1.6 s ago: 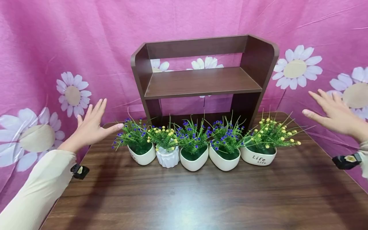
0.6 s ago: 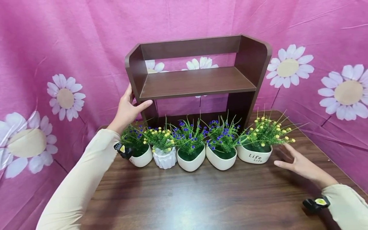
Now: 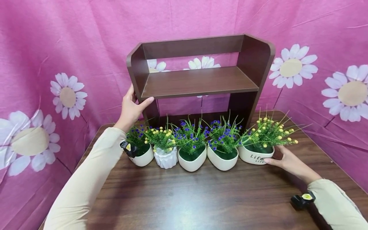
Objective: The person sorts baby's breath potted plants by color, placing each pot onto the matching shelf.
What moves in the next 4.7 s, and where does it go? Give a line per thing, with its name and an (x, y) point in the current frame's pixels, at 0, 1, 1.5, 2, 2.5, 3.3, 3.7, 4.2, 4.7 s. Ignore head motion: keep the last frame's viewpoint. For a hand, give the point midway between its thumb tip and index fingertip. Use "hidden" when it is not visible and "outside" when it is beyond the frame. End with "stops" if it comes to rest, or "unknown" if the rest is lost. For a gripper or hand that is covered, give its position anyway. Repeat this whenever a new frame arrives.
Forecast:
yellow flowers in oval 'Life' pot: (259, 146) (260, 147) (268, 144) (273, 129) (268, 109) (223, 77) (205, 65) (186, 64) (173, 64)
right hand: (276, 151) (270, 153) (278, 148) (282, 138) (277, 118) (230, 83) (212, 69) (195, 65) (183, 65)

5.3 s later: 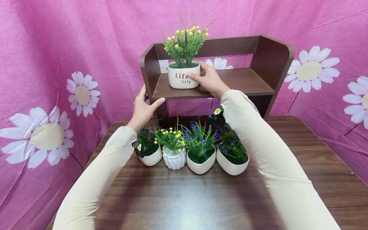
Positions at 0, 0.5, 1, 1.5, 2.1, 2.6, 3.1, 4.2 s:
right hand: (193, 66) (193, 67) (193, 68) (204, 68) (220, 78) (248, 97) (276, 125) (249, 162)

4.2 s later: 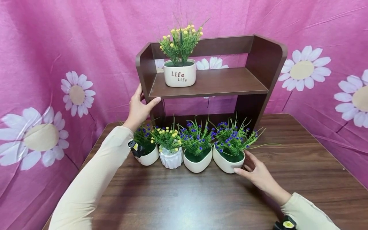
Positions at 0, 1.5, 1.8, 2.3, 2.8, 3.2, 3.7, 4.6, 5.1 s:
purple flowers in cream pot: (230, 150) (232, 149) (237, 141) (233, 124) (227, 117) stops
right hand: (245, 160) (242, 159) (247, 150) (240, 132) (235, 124) (233, 124) (235, 123) (235, 124) (240, 130)

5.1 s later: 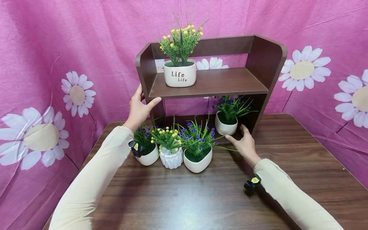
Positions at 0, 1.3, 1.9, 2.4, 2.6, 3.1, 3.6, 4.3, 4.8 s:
purple flowers in cream pot: (197, 149) (198, 149) (199, 153) (200, 154) (200, 154) (212, 153) (215, 137) (204, 120) (202, 122)
right hand: (240, 131) (210, 153) (216, 156) (213, 157) (212, 158) (225, 157) (227, 143) (213, 126) (209, 128)

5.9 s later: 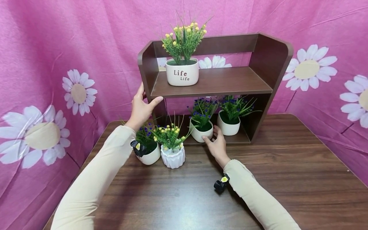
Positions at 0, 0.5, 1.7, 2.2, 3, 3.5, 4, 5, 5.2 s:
yellow flowers in ribbed white pot: (173, 149) (173, 149) (173, 149) (173, 149) (173, 149) (172, 150) (173, 150) (194, 153) (199, 153)
right hand: (213, 131) (209, 129) (209, 126) (209, 133) (186, 153) (177, 154) (177, 153) (200, 159) (205, 158)

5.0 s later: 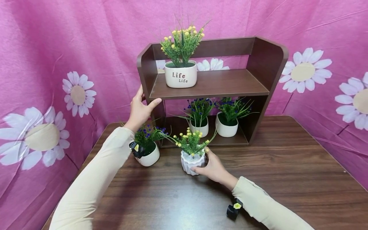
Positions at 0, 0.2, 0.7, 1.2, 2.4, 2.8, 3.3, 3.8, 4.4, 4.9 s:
yellow flowers in ribbed white pot: (193, 154) (197, 153) (212, 139) (229, 114) (239, 57) (236, 53) (229, 59) stops
right hand: (198, 159) (203, 159) (219, 145) (235, 124) (243, 62) (240, 56) (233, 62) (232, 63) (232, 63) (237, 65)

